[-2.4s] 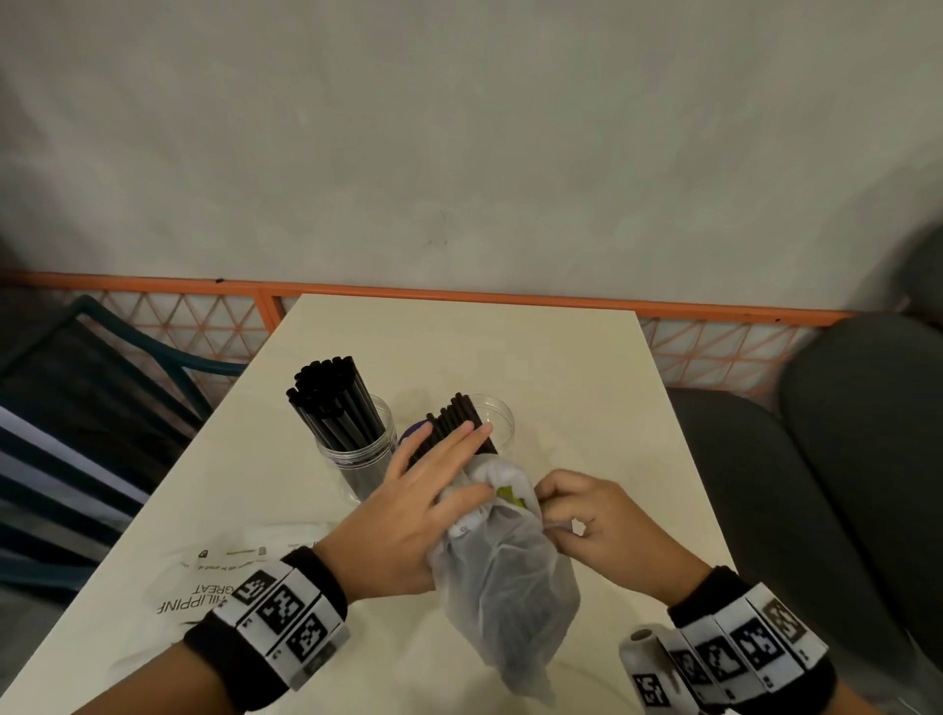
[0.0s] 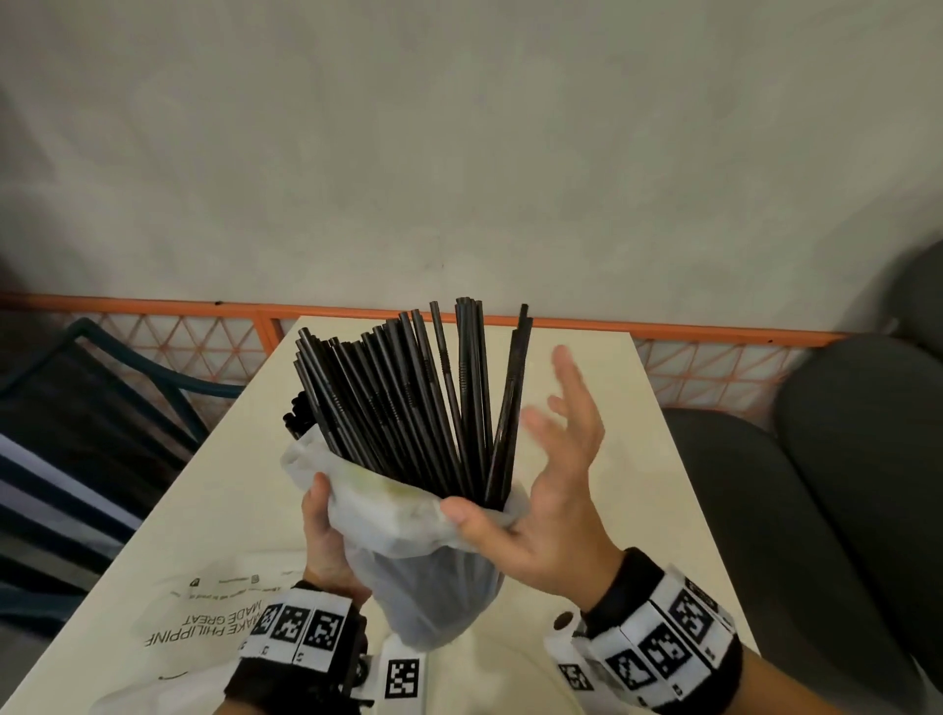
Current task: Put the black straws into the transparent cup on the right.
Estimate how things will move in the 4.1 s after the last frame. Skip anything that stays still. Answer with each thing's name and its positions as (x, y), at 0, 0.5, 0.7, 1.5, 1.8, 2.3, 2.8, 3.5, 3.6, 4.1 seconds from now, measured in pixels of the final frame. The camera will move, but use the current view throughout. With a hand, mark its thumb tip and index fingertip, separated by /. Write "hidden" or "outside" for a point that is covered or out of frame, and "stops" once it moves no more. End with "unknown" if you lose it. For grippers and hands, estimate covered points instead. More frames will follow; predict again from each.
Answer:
bundle of thin black straws: (420, 420) (487, 461) (505, 488) (528, 529) (466, 496) (501, 530) (492, 547) (494, 556) (496, 557) (490, 571)
translucent 'by Design' bag with yellow label: (415, 545) (450, 550) (457, 552) (505, 621) (432, 551) (486, 620) (476, 613) (468, 627) (469, 632) (484, 639)
left hand: (305, 461)/(390, 432) (486, 539)/(463, 498) (504, 576)/(476, 483) (544, 519)/(533, 489) (545, 521)/(553, 477) (547, 557)/(509, 466) (528, 540)/(506, 468) (526, 562)/(520, 535) (525, 562)/(520, 533) (518, 553)/(515, 531)
right hand: (449, 494)/(512, 389) (445, 531)/(470, 434) (466, 531)/(488, 472) (477, 561)/(476, 519) (480, 548)/(473, 522) (465, 579)/(471, 526) (499, 637)/(477, 538) (492, 632)/(489, 601) (492, 642)/(484, 600) (546, 646)/(536, 642)

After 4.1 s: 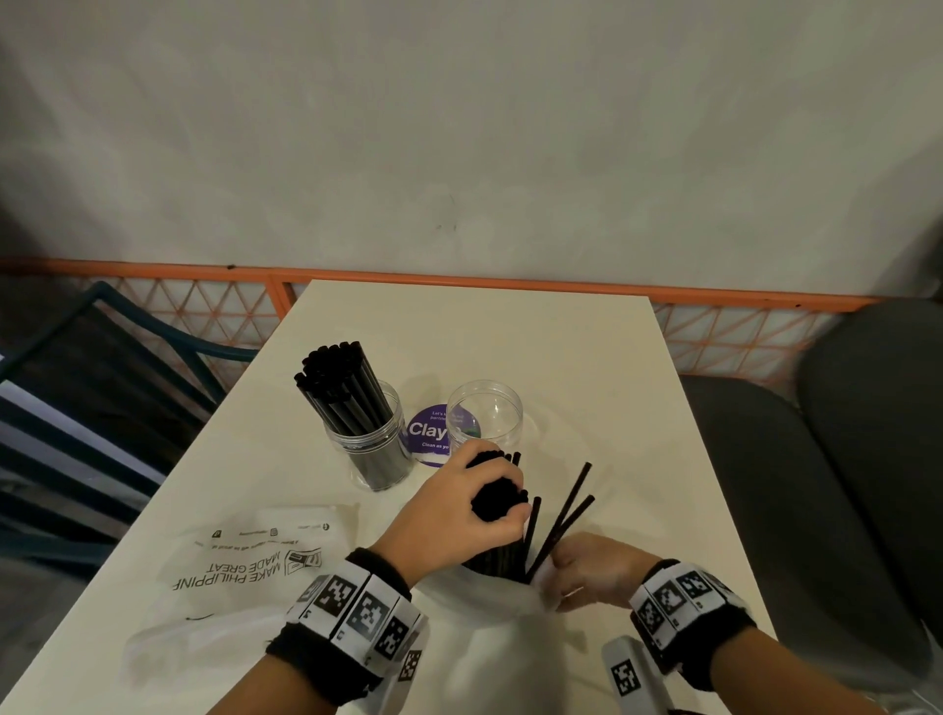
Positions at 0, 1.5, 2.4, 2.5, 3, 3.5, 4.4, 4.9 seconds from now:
bundle of thin black straws: (500, 528) (524, 516) (499, 523) (498, 523) (500, 515) (508, 482) (508, 489) (527, 418)
translucent 'by Design' bag with yellow label: (494, 593) (472, 598) (456, 580) (456, 580) (483, 590) (490, 554) (456, 531) (428, 470)
left hand: (528, 511)/(526, 490) (569, 536)/(567, 445) (433, 595)/(410, 471) (438, 621)/(433, 486) (444, 555)/(453, 524) (560, 650)/(484, 478) (465, 524)/(467, 488) (466, 495)/(461, 406)
right hand: (554, 600)/(545, 597) (485, 573)/(477, 541) (486, 591)/(490, 519) (488, 591)/(488, 519) (490, 584)/(477, 559) (479, 561)/(487, 551) (469, 560)/(464, 468) (463, 487)/(449, 441)

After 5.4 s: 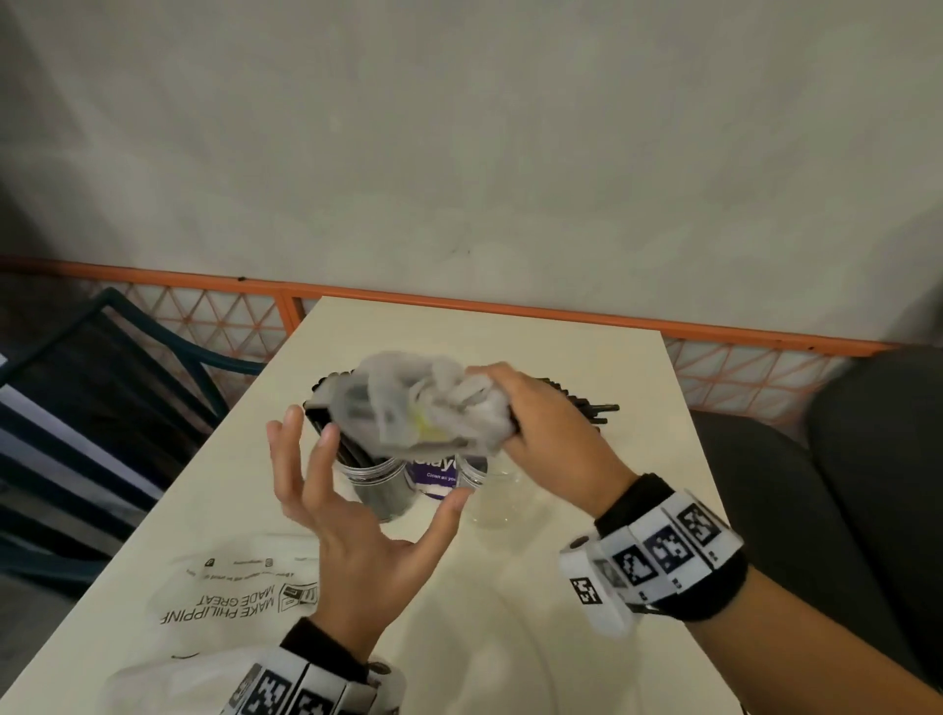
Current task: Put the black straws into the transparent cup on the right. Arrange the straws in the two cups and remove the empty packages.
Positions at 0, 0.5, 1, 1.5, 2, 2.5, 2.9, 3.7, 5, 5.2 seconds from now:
bundle of thin black straws: (494, 410) (523, 360) (517, 392) (507, 420) (507, 444) stops
translucent 'by Design' bag with yellow label: (415, 405) (557, 289) (543, 335) (517, 403) (531, 408) (514, 464) (492, 596) (439, 668) (276, 684) (262, 625)
left hand: (465, 486)/(348, 419) (515, 465)/(460, 385) (536, 453)/(497, 384) (521, 468)/(496, 414) (515, 442)/(488, 393) (445, 445)/(469, 434) (387, 609)/(419, 546) (354, 592)/(372, 581) (181, 609)/(203, 569) (158, 556)/(190, 540)
right hand: (485, 424)/(462, 374) (572, 314)/(560, 301) (557, 350)/(544, 344) (533, 419)/(539, 391) (578, 409)/(573, 424) (583, 461)/(565, 428) (584, 500)/(545, 508) (394, 674)/(413, 675) (388, 557)/(390, 546) (290, 707)/(349, 588)

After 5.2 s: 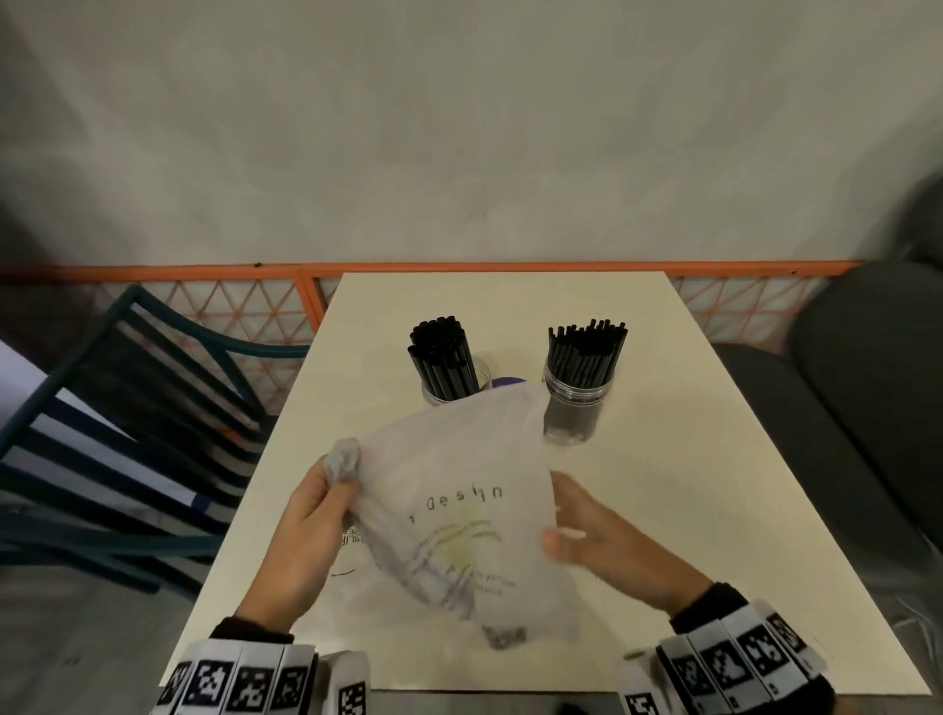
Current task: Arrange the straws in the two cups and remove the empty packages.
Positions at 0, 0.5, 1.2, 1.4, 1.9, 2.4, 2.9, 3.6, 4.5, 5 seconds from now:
bundle of thin black straws: (582, 364) (582, 364) (582, 364) (582, 364) (582, 364) (582, 364) (586, 347) stops
translucent 'by Design' bag with yellow label: (449, 509) (443, 472) (386, 519) (386, 529) (365, 501) stops
left hand: (354, 466)/(378, 450) (454, 532)/(458, 514) (318, 569)/(338, 561) (346, 570)/(358, 535) (340, 546)/(348, 496) (603, 410)/(554, 368) (626, 356)/(571, 319) (604, 332)/(576, 319) (602, 337)/(568, 281) (608, 340)/(583, 303)
right hand: (529, 532)/(514, 470) (494, 495)/(472, 472) (444, 530)/(452, 506) (442, 533)/(453, 470) (460, 517)/(459, 489) (626, 416)/(642, 370) (577, 377)/(584, 328) (569, 352)/(567, 327) (575, 354)/(585, 317) (571, 353)/(581, 325)

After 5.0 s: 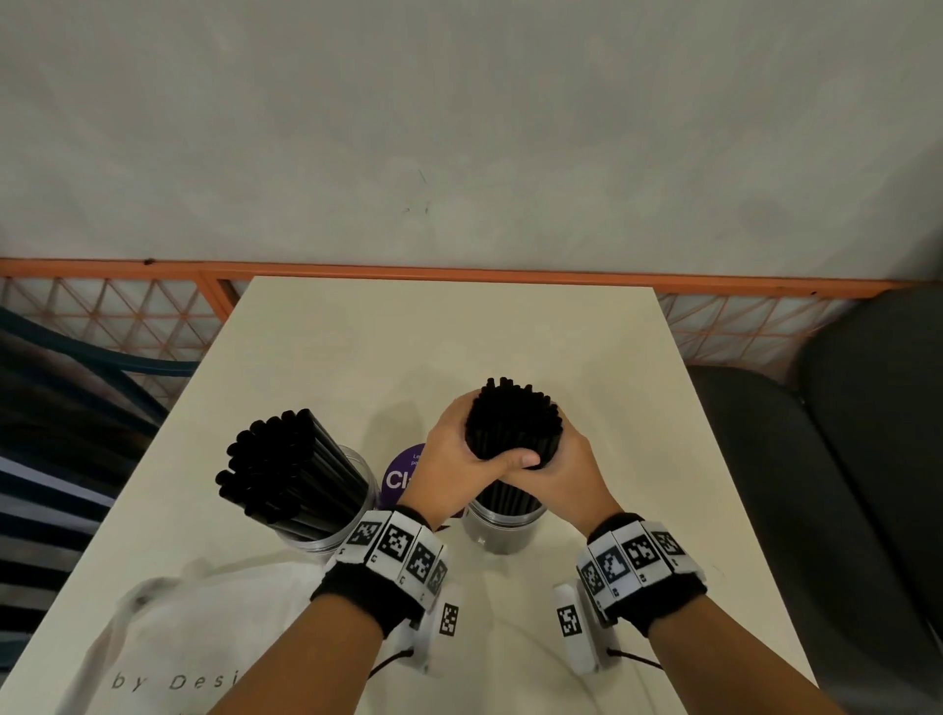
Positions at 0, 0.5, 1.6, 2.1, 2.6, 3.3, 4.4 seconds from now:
bundle of thin black straws: (511, 439) (534, 445) (516, 439) (515, 438) (514, 437) (519, 450) (519, 450)
bundle of thick black straws: (295, 476) (295, 476) (295, 476) (295, 476) (295, 476) (295, 476) (347, 435)
transparent plastic cup: (332, 534) (332, 534) (332, 534) (332, 534) (332, 534) (332, 534) (354, 521)
left hand: (538, 455)/(507, 392) (566, 405)/(546, 376) (560, 475)/(513, 405) (555, 477)/(511, 389) (561, 476)/(505, 394) (355, 563)/(328, 592) (354, 474)/(323, 391)
right hand: (488, 460)/(511, 410) (490, 468)/(511, 414) (488, 467)/(514, 403) (486, 481)/(517, 393) (493, 471)/(514, 398) (445, 600)/(446, 584) (315, 469)/(355, 408)

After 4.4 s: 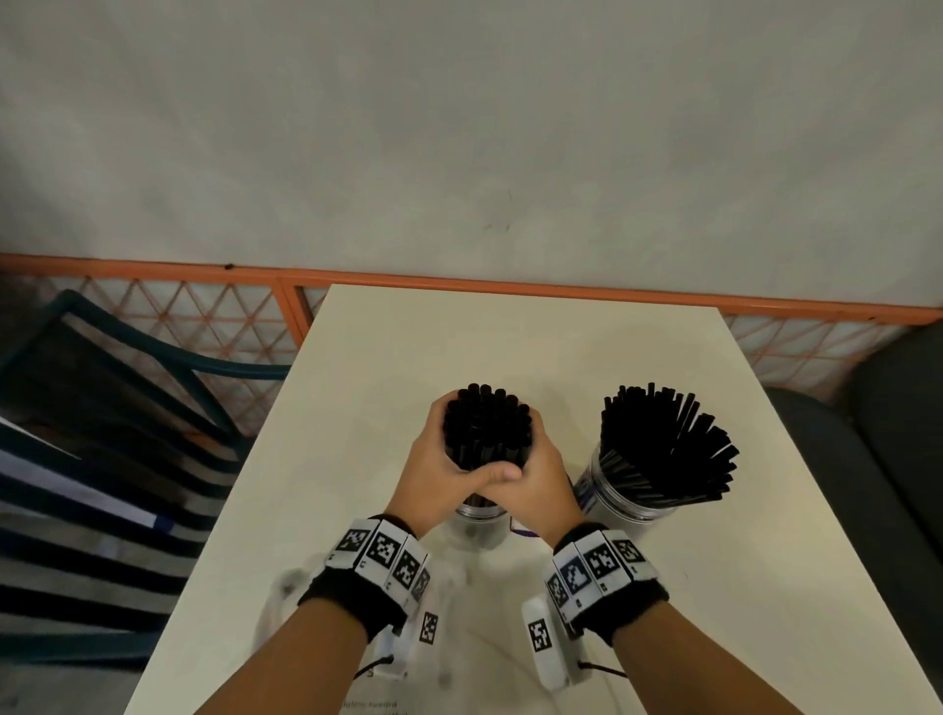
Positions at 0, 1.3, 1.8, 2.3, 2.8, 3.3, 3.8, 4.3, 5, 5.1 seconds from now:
translucent 'by Design' bag with yellow label: (383, 663) (383, 663) (383, 663) outside outside outside outside outside outside outside
transparent plastic cup: (480, 520) (482, 502) (481, 492) stops
left hand: (521, 472)/(476, 393) (528, 446)/(479, 375) (393, 534)/(359, 448) outside outside outside outside outside outside outside
right hand: (463, 468)/(494, 411) (468, 444)/(492, 382) (509, 539)/(539, 480) outside (539, 702)/(510, 702) (605, 696)/(574, 680) outside outside/(486, 700) outside/(461, 696) outside/(471, 697)

